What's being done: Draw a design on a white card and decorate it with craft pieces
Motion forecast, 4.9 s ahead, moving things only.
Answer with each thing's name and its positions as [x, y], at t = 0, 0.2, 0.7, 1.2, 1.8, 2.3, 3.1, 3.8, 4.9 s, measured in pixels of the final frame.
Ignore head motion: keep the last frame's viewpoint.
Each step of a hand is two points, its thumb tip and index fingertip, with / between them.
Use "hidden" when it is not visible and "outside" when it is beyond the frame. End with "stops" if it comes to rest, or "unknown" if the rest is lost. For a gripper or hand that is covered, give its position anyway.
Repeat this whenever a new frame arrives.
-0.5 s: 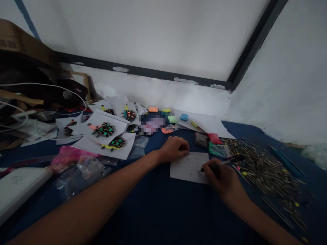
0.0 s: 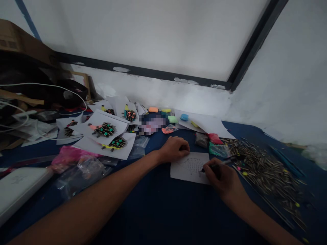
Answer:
left hand: [186, 152]/[188, 153] [187, 152]/[188, 153] [184, 150]/[185, 153] [184, 152]/[185, 152] [188, 151]/[190, 153] [192, 154]/[196, 153] stops
right hand: [204, 165]/[206, 173] [203, 165]/[205, 173] [206, 163]/[207, 174] [204, 163]/[204, 171] [203, 163]/[204, 171] [204, 162]/[204, 171] [201, 163]/[200, 169] [199, 164]/[199, 171] [199, 165]/[199, 172]

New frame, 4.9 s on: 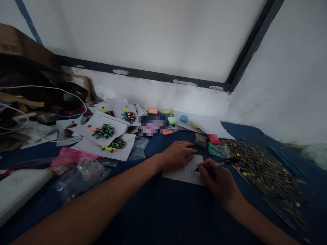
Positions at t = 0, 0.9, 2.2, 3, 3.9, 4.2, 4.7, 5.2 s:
right hand: [198, 165]/[199, 172] [199, 166]/[200, 173] [201, 164]/[202, 172] stops

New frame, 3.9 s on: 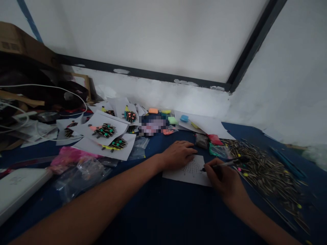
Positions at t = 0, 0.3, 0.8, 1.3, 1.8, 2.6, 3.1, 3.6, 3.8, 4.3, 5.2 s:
marker pen: [224, 164] [223, 165] [222, 165] [223, 165] [224, 165] [223, 166] [223, 165] [223, 163] [235, 155] [249, 150] [235, 158]
left hand: [195, 157]/[198, 154] [194, 156]/[198, 153] [194, 156]/[198, 153] [194, 156]/[198, 153] [194, 156]/[198, 153] [194, 156]/[198, 154] [194, 156]/[198, 153] [193, 156]/[199, 151] [193, 154]/[199, 149] [191, 143]/[197, 142] [186, 184]/[184, 154]
right hand: [205, 165]/[207, 174] [204, 165]/[205, 173] [204, 166]/[205, 173] [203, 165]/[205, 174] [204, 166]/[206, 174] [202, 166]/[204, 174] [203, 167]/[204, 175] [208, 163]/[210, 172] [213, 157]/[217, 168] [216, 155]/[221, 168] [217, 167]/[225, 175]

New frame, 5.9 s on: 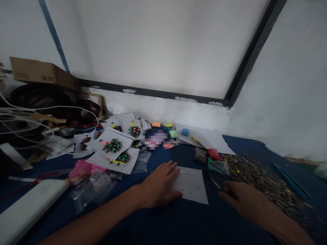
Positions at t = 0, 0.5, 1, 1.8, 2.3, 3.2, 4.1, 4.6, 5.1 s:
marker pen: [217, 186] [222, 187] [264, 217] stops
small clear bag of coral-pink craft material: [169, 145] [169, 145] [169, 145] [169, 145] [169, 145] [183, 155] [185, 162] [189, 166] [193, 162]
left hand: [180, 197]/[180, 170] [181, 197]/[181, 170] [182, 197]/[181, 171] [185, 194]/[184, 170] [184, 178]/[186, 169] [179, 148]/[185, 147] [196, 159]/[192, 161] [198, 162]/[194, 165] [196, 169]/[196, 165]
right hand: [220, 191]/[231, 201] [225, 192]/[231, 202] [227, 191]/[230, 197] [228, 178]/[231, 184] [230, 174]/[232, 180] [221, 170]/[220, 174] [196, 162]/[195, 169] [192, 170]/[194, 171] [198, 166]/[198, 164]

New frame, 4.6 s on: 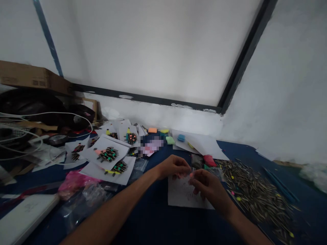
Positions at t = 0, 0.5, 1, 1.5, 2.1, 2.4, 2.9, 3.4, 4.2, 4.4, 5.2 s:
small clear bag of coral-pink craft material: [186, 174] [190, 170] [191, 172] [191, 174] [192, 174] [191, 173] [195, 172] [195, 174] hidden hidden [191, 175]
left hand: [194, 170]/[191, 172] [193, 177]/[192, 173] [195, 172]/[192, 175] [194, 170]/[192, 173] [195, 171]/[194, 175] [194, 176]/[196, 167] [194, 171]/[192, 171] [191, 175]/[190, 180] [197, 181]/[195, 183] [196, 176]/[195, 181] [197, 171]/[191, 167]
right hand: [188, 178]/[191, 178] [195, 174]/[195, 171] [194, 174]/[192, 171] [197, 175]/[197, 178] [194, 177]/[191, 171] [193, 178]/[193, 180] [196, 175]/[195, 175] [195, 177]/[191, 178] [197, 182]/[192, 185] [197, 179]/[192, 183] [198, 171]/[190, 178]

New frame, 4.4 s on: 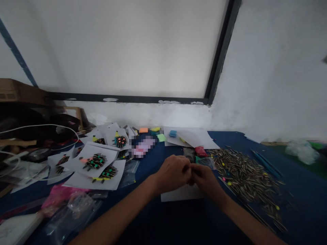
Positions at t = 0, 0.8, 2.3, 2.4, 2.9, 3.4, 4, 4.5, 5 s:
left hand: [187, 168]/[186, 173] [187, 163]/[182, 160] [187, 164]/[185, 163] [187, 164]/[183, 166] [187, 159]/[181, 167] [187, 164]/[186, 161] [188, 166]/[186, 161] [187, 163]/[183, 162] [190, 168]/[183, 162]
right hand: [187, 171]/[183, 176] [187, 163]/[181, 171] [188, 163]/[184, 160] [187, 164]/[183, 162] [187, 164]/[185, 163] [185, 165]/[187, 164] [185, 165]/[186, 164] [182, 169]/[184, 170] [183, 168]/[181, 167]

